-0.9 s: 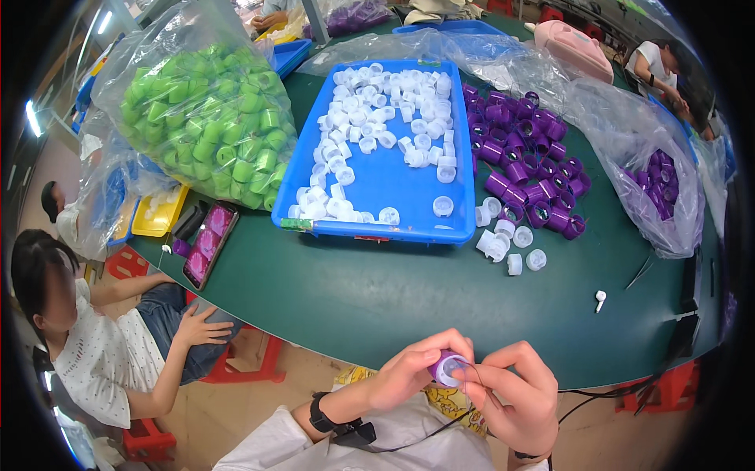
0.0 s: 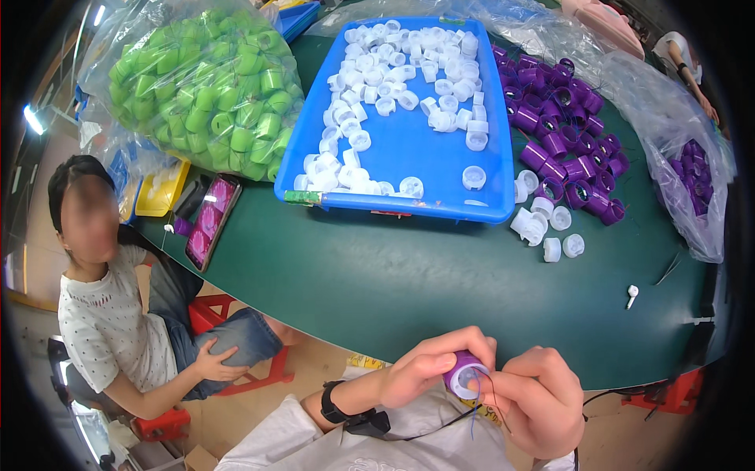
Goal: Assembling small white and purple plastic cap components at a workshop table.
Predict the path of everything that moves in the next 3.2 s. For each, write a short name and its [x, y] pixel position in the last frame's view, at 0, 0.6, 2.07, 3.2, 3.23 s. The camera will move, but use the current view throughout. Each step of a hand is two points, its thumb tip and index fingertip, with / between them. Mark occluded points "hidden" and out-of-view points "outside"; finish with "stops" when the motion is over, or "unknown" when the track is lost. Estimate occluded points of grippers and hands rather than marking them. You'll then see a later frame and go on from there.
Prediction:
purple cap with white insert and thin cord: [466, 376] [468, 371] [474, 350] [470, 378] [463, 372]
left hand: [447, 357]/[484, 372] [445, 358]/[483, 373] [473, 341]/[499, 350] [475, 383]/[499, 367] [467, 383]/[493, 367]
right hand: [468, 401]/[484, 383] [476, 393]/[481, 377] [469, 371]/[486, 355] [470, 397]/[491, 375] [468, 395]/[487, 373]

